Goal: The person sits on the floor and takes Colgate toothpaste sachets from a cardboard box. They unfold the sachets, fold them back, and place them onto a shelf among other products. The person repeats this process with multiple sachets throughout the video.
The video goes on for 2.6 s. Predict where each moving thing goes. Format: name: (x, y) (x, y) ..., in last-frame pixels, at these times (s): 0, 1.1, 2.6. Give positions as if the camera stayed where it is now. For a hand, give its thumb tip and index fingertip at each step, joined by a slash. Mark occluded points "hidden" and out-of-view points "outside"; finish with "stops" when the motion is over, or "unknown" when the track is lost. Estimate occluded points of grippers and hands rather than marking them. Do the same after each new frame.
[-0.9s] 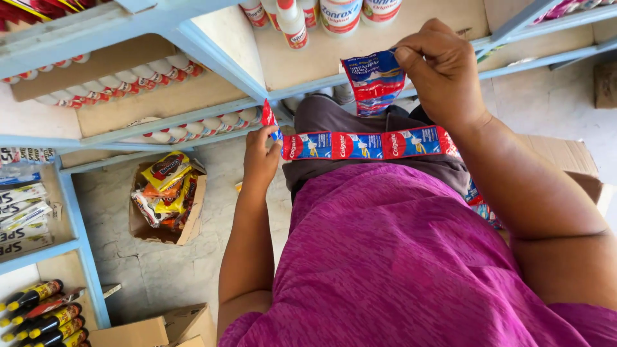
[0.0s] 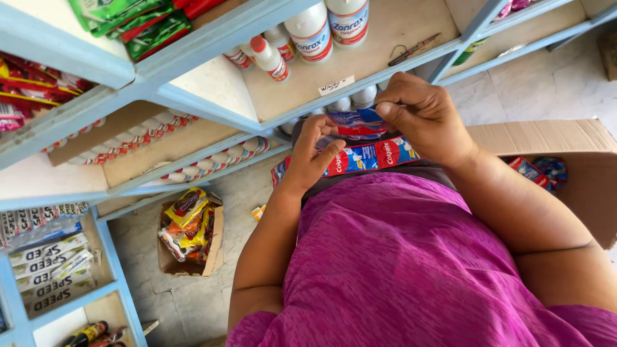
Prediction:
short strip of Colgate sachets: (359, 123) (410, 149) (327, 128)
left hand: (344, 143)/(337, 120) (332, 166)/(348, 159) (285, 115)/(286, 102)
right hand: (379, 110)/(377, 113) (451, 98)/(442, 81) (379, 168)/(365, 148)

